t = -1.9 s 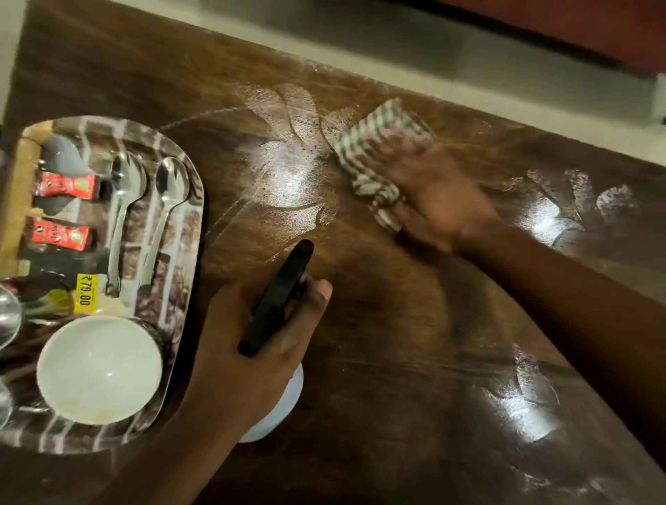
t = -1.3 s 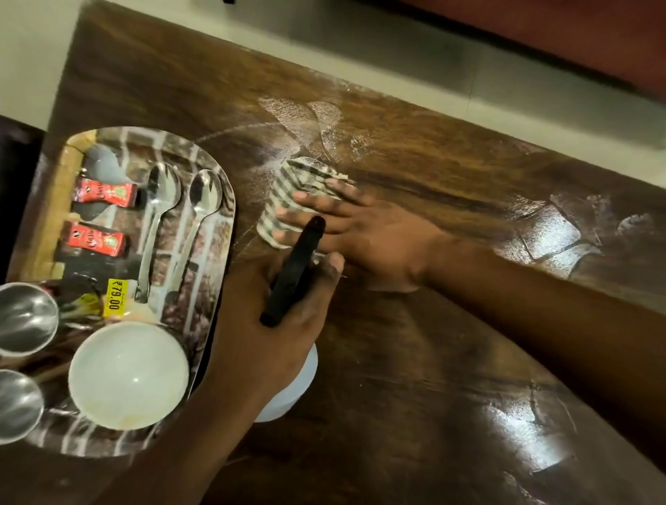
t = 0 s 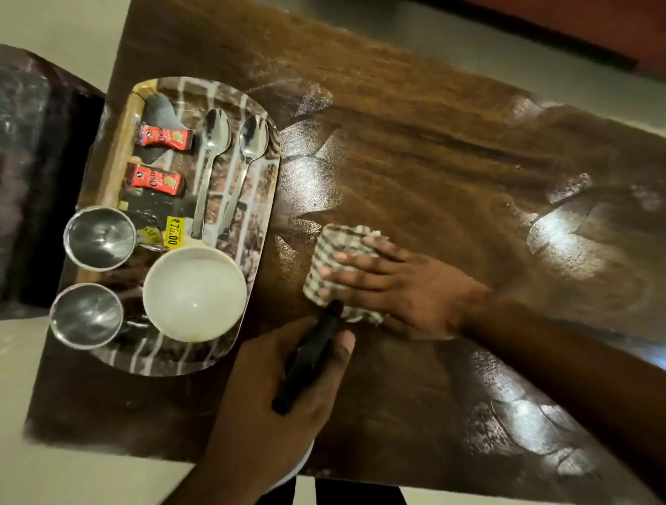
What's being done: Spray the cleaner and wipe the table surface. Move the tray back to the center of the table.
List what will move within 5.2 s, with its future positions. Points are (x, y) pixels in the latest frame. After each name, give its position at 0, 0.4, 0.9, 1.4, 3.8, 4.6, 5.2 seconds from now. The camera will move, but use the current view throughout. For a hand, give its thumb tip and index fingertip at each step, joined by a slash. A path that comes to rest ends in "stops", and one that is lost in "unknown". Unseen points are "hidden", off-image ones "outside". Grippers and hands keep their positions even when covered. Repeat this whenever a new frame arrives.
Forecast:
white spray bottle with black trigger: (297, 411) (286, 471) outside outside (75, 456) (98, 450) (98, 450)
green and white checked cloth: (347, 271) (349, 249) (440, 343) (299, 419) (285, 393) (275, 412) (275, 412)
left hand: (354, 338)/(331, 375) (332, 472)/(322, 472) outside outside (88, 504)/outside (55, 359)/(64, 342) (109, 364)/(110, 359)
right hand: (372, 310)/(329, 280) (321, 298)/(322, 241) (399, 383)/(417, 328) (297, 486)/(278, 441) (220, 439)/(265, 379) (237, 112)/(229, 103) (214, 81)/(222, 80)

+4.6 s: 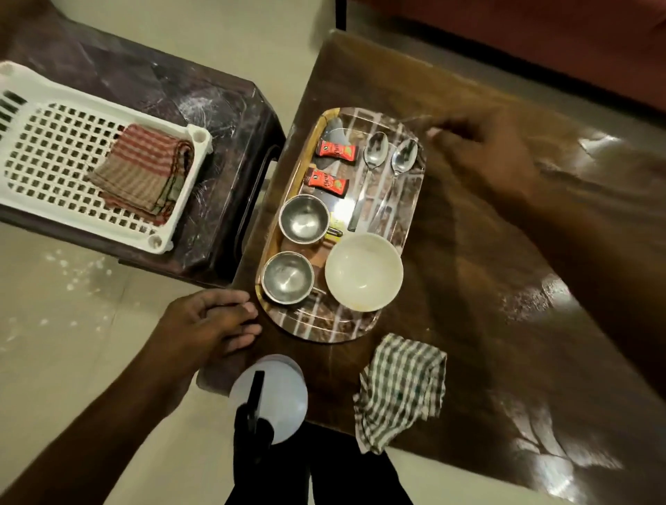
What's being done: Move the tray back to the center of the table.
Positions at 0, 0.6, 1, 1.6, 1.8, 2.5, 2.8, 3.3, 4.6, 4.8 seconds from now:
patterned serving tray with cups and spoons: (341, 225) (342, 224) (348, 210) (492, 280) hidden outside outside outside (600, 307) (641, 310)
left hand: (252, 311)/(251, 301) (280, 325)/(277, 322) (248, 302)/(248, 295) unknown
right hand: (434, 134)/(420, 128) (385, 113)/(385, 113) (420, 94)/(417, 96) outside unknown

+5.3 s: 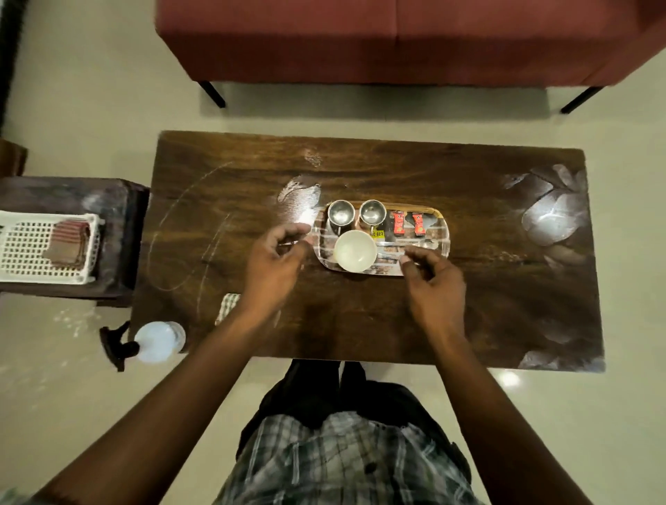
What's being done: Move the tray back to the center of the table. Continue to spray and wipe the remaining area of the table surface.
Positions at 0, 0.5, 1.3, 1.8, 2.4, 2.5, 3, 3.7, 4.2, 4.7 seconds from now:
white spray bottle with black trigger: (150, 343) (150, 343) (150, 343) (157, 342) (164, 309) (172, 292) (189, 262) (161, 254) (148, 261) (137, 275)
green and white checked cloth: (228, 308) (228, 308) (238, 317) (262, 316) (268, 315) (269, 301) (287, 217) (254, 166) (180, 183) (177, 175)
left hand: (306, 241)/(307, 230) (134, 363)/(137, 348) (94, 395)/(89, 344) (147, 338)/(131, 312) (158, 261)/(159, 262) (169, 243)/(169, 248) (191, 207)/(190, 220) (155, 201)/(164, 209) (137, 210)/(147, 213) (130, 226)/(136, 227)
right hand: (402, 262)/(401, 252) (283, 345)/(280, 327) (173, 358)/(188, 322) (214, 341)/(220, 307) (232, 333)/(232, 304) (234, 317)/(235, 291) (253, 220)/(254, 203) (218, 175)/(219, 154) (166, 187)/(151, 171) (157, 184)/(140, 171)

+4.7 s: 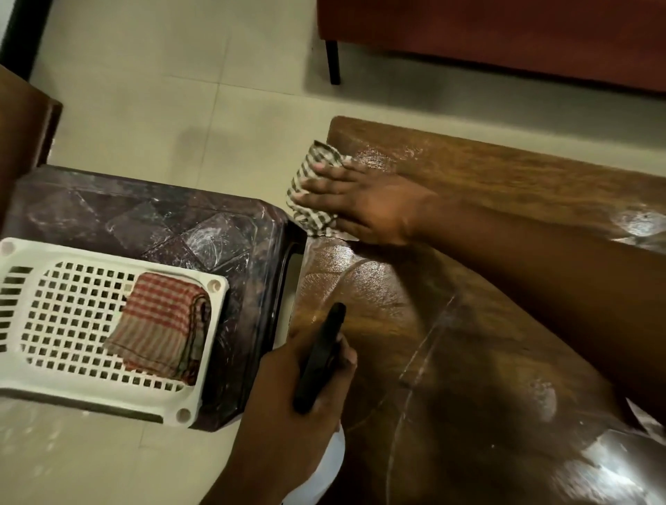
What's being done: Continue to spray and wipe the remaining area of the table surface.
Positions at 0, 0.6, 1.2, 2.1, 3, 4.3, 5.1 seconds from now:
white spray bottle with black trigger: (317, 437) outside outside outside outside outside outside
green and white checked cloth: (323, 191) (407, 294) (417, 278) (316, 375) (595, 504) (264, 494) outside
left hand: (353, 358)/(355, 350) (374, 439)/(361, 421) (346, 436)/(347, 434) (319, 440)/(326, 429) outside outside outside
right hand: (331, 220)/(300, 190) (403, 339)/(389, 293) (390, 315)/(403, 267) (355, 409)/(311, 387) outside/(582, 482) outside outside

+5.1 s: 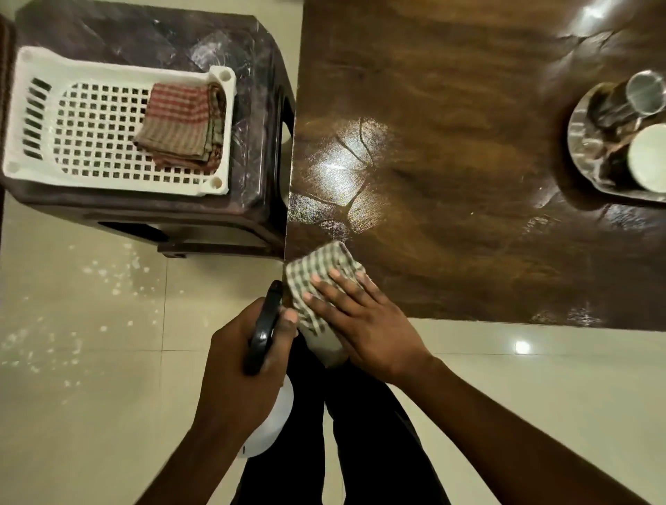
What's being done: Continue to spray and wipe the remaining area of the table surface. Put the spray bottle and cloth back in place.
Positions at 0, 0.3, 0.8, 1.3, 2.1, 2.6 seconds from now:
white spray bottle with black trigger: (266, 394) (264, 388) hidden hidden hidden outside
green and white checked cloth: (325, 283) (431, 307) outside hidden outside (106, 65)
left hand: (290, 309)/(289, 328) (278, 297)/(281, 307) unknown
right hand: (344, 327)/(320, 291) (440, 317)/(427, 290) outside/(652, 355) unknown

